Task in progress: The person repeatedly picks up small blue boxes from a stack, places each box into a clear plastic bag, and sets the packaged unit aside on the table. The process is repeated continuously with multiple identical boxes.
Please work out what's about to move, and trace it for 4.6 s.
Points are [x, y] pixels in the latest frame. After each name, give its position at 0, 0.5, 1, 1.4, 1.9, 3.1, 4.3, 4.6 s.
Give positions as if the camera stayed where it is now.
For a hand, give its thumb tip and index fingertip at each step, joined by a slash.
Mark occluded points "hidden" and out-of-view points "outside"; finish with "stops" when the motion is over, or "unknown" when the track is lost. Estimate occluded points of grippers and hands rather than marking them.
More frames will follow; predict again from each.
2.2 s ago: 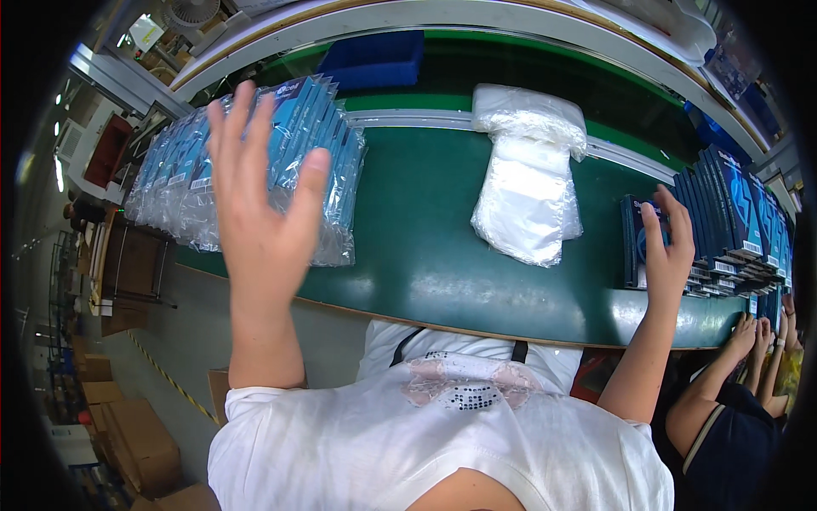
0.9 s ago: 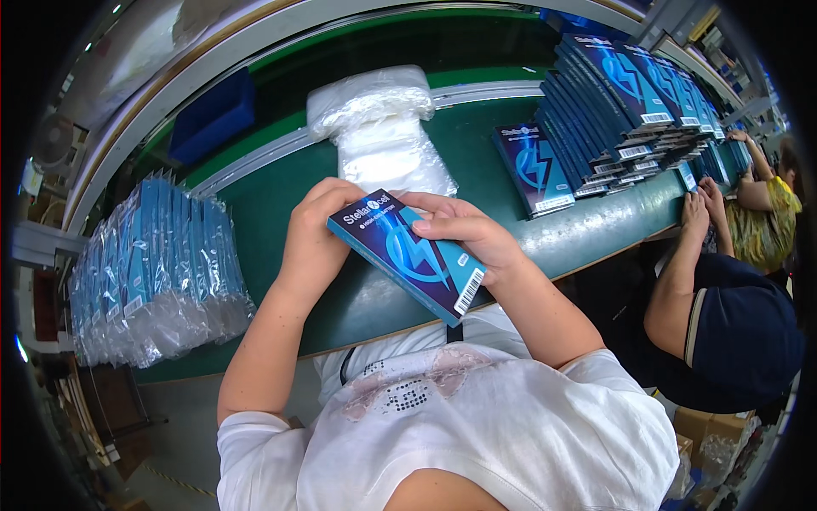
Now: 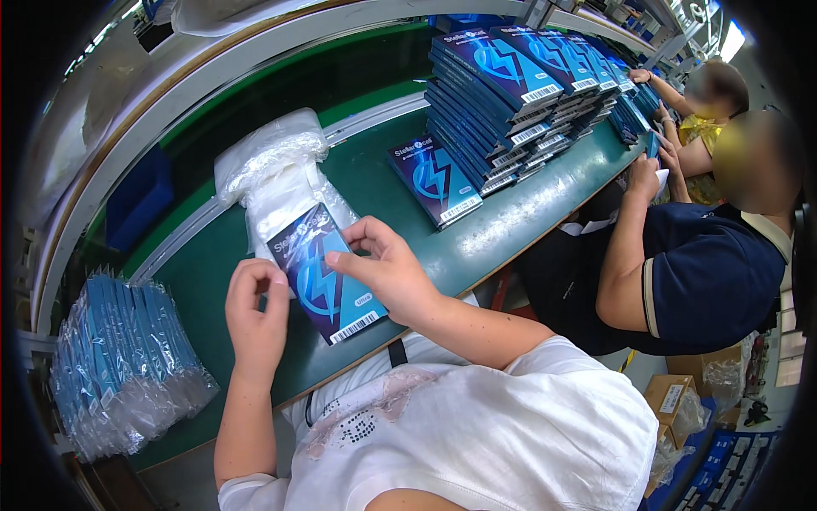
blue battery box: [324, 275] [285, 262] [309, 259] [199, 308] [196, 321] stops
blue battery box: [435, 181] [435, 181] [435, 181] [416, 179] [393, 197] [342, 265] [298, 305] [198, 294]
clear plastic bag: [296, 230] [274, 251] [309, 259] [199, 308] [197, 323] stops
clear plastic bag: hidden hidden hidden [300, 236] [300, 236] [297, 213] [335, 270] [221, 273]
left hand: [280, 276]/[277, 276] [249, 267]/[261, 243] [256, 310]/[271, 274] [224, 326]/[198, 306] [275, 287]/[284, 271] [274, 255]/[274, 245] [276, 271]/[334, 251] [231, 313]/[200, 268]
right hand: [331, 257]/[334, 243] [328, 303]/[305, 228] [288, 360]/[261, 337] [405, 209]/[411, 164] [392, 222]/[403, 170] [342, 245]/[332, 218] [331, 363]/[296, 368] [316, 351]/[287, 344]

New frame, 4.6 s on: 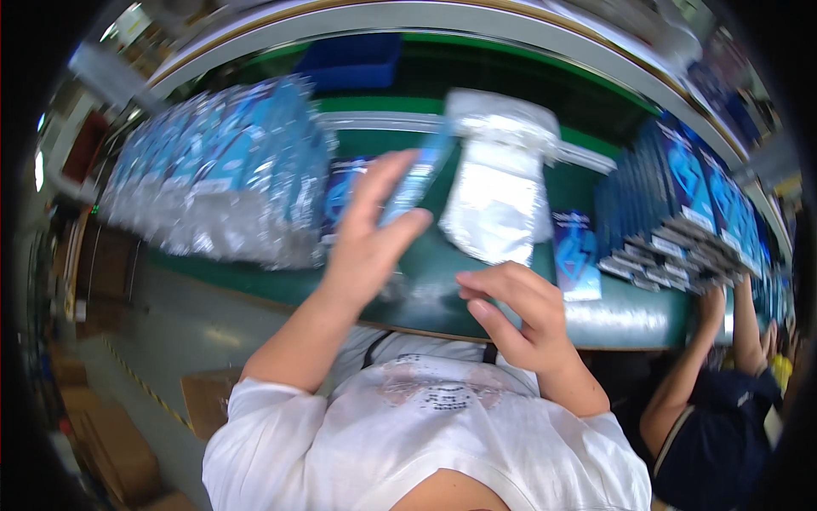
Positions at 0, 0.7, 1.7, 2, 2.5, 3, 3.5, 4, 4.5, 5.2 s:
blue battery box: [342, 195] hidden hidden hidden [354, 148] [113, 101] [103, 152] [148, 141] hidden hidden
blue battery box: [415, 179] [379, 186] [365, 184] [378, 192] [282, 128] [105, 93] [99, 144] [142, 134] [154, 120] [111, 161]
blue battery box: [576, 255] [576, 256] [556, 262] [557, 262] [557, 260] [553, 259] [557, 265] stops
clear plastic bag: [415, 179] [368, 186] [361, 184] [382, 195] [324, 114] [106, 93] [100, 143] [142, 134] [154, 119] [111, 161]
left hand: [417, 216]/[415, 160] [376, 223]/[372, 181] [378, 208]/[349, 164] [393, 230]/[357, 167] [351, 196]/[290, 67] [112, 116]/[92, 94] [102, 162]/[88, 142] [144, 156]/[133, 126] [154, 141]/[152, 121] [397, 210]/[411, 185]
right hand: [476, 303]/[464, 279] [523, 268]/[549, 240] [531, 279]/[564, 247] [538, 278]/[565, 243] [539, 277]/[564, 242] [540, 280]/[564, 243] [539, 278]/[566, 243] [542, 277]/[566, 241] [539, 278]/[565, 242] [550, 281]/[576, 246]

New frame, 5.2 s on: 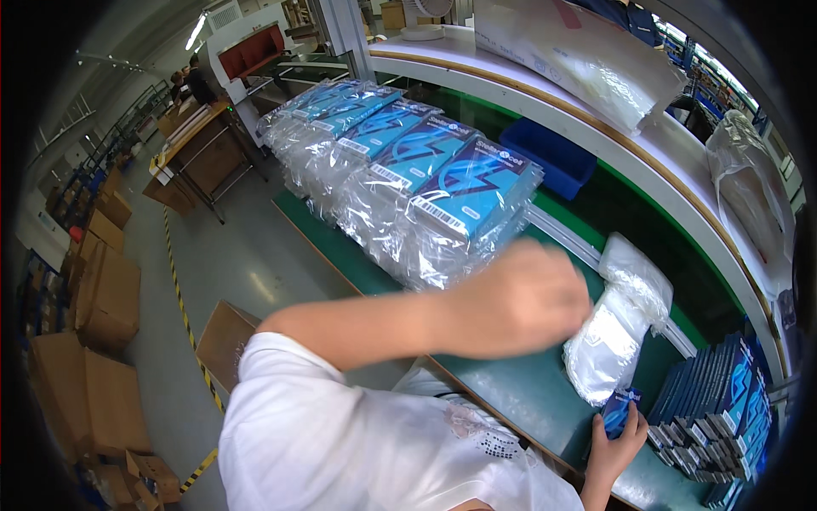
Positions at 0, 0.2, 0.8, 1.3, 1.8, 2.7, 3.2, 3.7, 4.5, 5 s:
blue battery box: [619, 413] [625, 417] [564, 441] [566, 422] [599, 402] [613, 396] [390, 115] hidden hidden hidden
blue battery box: [740, 383] [740, 383] [740, 383] [740, 383] [740, 383] [740, 383] [740, 383] [740, 383] [675, 417] [553, 414]
clear plastic bag: [605, 347] [605, 347] [616, 359] [617, 353] [627, 378] [620, 399] [392, 116] hidden hidden hidden
left hand: [562, 331]/[583, 319] [564, 362]/[580, 361] [576, 364]/[585, 361] [567, 360]/[577, 358] [588, 380]/[593, 361] [594, 398]/[605, 378] [383, 121]/[383, 105] [428, 138]/[426, 116] [583, 355]/[599, 349] [593, 361]/[605, 351]
right hand: [602, 423]/[635, 405] [618, 419]/[644, 401] [589, 430]/[583, 391] [583, 413]/[590, 384] [610, 404]/[611, 406] [529, 446]/[545, 423] [581, 413]/[587, 395] [684, 416]/[696, 406] [701, 419]/[686, 378] [591, 406]/[584, 369]

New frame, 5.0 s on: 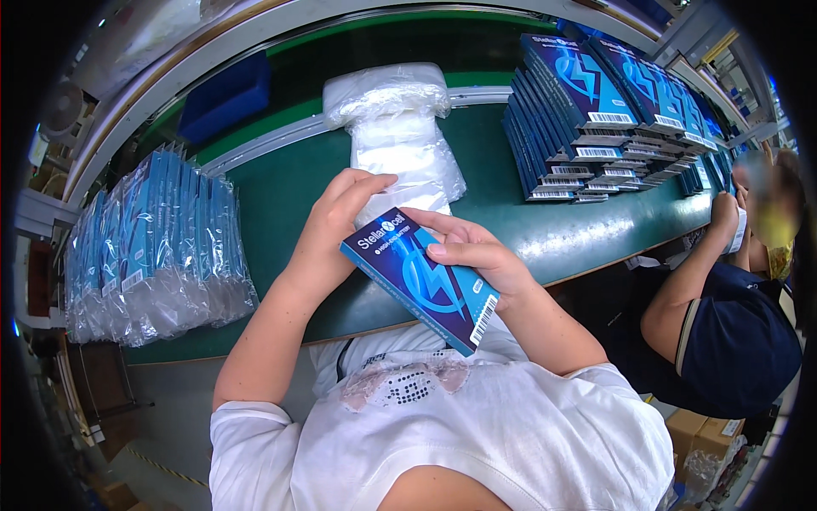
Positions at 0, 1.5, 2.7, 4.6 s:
blue battery box: [423, 280] [418, 198] [111, 232] hidden
blue battery box: [581, 79] [581, 79] [581, 79] [434, 248]
clear plastic bag: [400, 176] [403, 181] [107, 236] hidden
left hand: [391, 206]/[393, 186] [399, 191]/[405, 165] [120, 247]/[113, 231] [375, 220]/[380, 193]
right hand: [430, 248]/[403, 217] [446, 252]/[461, 190] [405, 282]/[382, 260] [439, 231]/[403, 201]

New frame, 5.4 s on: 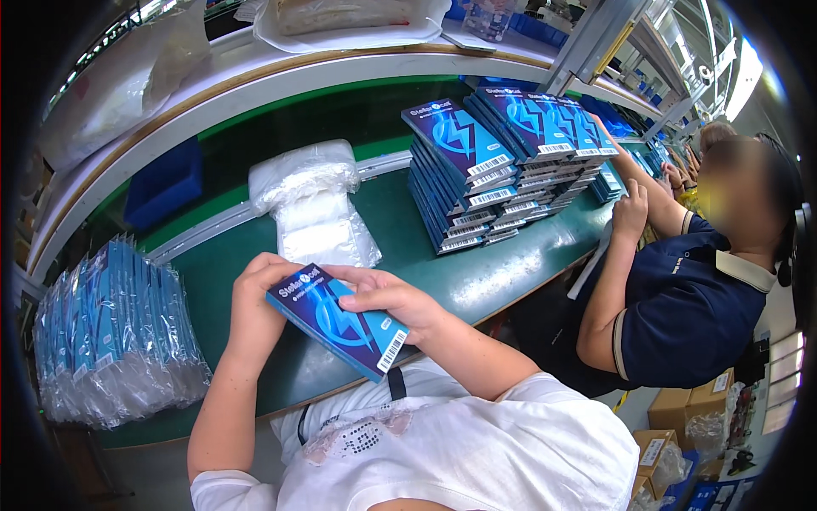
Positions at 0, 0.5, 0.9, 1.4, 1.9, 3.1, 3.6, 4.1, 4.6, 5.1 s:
blue battery box: [338, 321] [347, 306] [328, 299] [377, 276] [84, 286] [101, 296] stops
blue battery box: [457, 138] [457, 138] [457, 138] [457, 138] [457, 138] [443, 125] [434, 94] [392, 321] [367, 327] [365, 316]
clear plastic bag: [319, 240] [323, 245] [317, 268] [378, 276] [85, 285] [102, 302] stops
left hand: [293, 292]/[303, 273] [293, 290]/[294, 278] [313, 290]/[317, 270] [337, 287]/[359, 285] [96, 333]/[74, 285] [323, 287]/[328, 283] [319, 289]/[325, 280] [313, 286]/[313, 278] [299, 283]/[298, 278] [291, 291]/[293, 275]
right hand: [346, 303]/[317, 278] [348, 290]/[348, 269] [345, 290]/[345, 300] [411, 239]/[394, 230] [321, 341]/[294, 295] [447, 137]/[467, 111] [452, 108]/[465, 88] [389, 302]/[361, 272] [362, 307]/[345, 281] [362, 297]/[357, 260]

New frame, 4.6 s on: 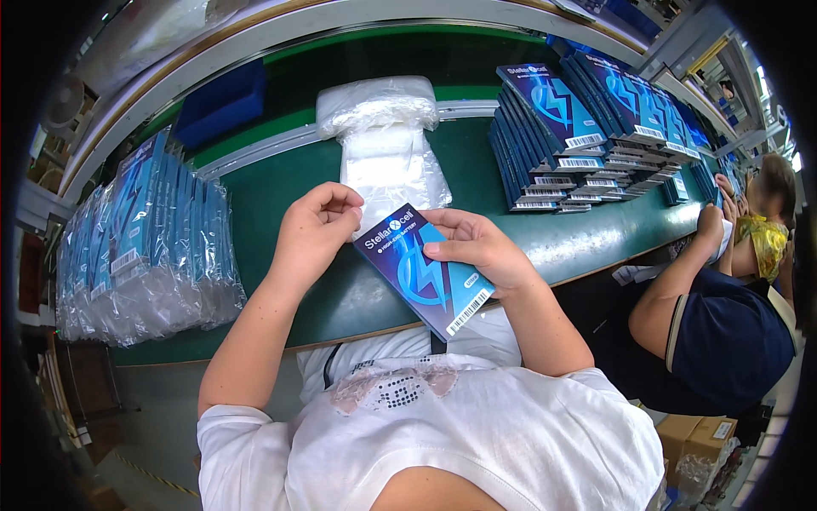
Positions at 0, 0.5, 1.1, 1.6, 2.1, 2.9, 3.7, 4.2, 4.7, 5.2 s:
blue battery box: [425, 271] [425, 259] [417, 263] [411, 257] [393, 238] [397, 219] [284, 218] [272, 227] stops
blue battery box: [551, 106] [551, 106] [551, 106] [551, 106] [551, 106] [551, 106] [542, 96] [555, 125] [482, 203] [477, 227]
clear plastic bag: [387, 185] [387, 182] [387, 183] [385, 176] [384, 189] [400, 213] [283, 219] [270, 227] [270, 239] [270, 239]
left hand: [361, 212]/[361, 207] [351, 219]/[356, 202] [345, 220]/[351, 195] [340, 223]/[349, 197] [366, 224]/[356, 198] [331, 233]/[362, 211] [297, 248]/[279, 212] [304, 246]/[278, 211] [159, 226]/[140, 203] [359, 253]/[372, 226]
right hand: [428, 248]/[411, 218] [428, 238]/[427, 199] [415, 245]/[391, 219] [413, 234]/[403, 207] [414, 225]/[424, 239] [353, 319]/[317, 303] [535, 112]/[552, 80] [542, 134]/[563, 71] [524, 198]/[446, 155] [478, 191]/[446, 212]

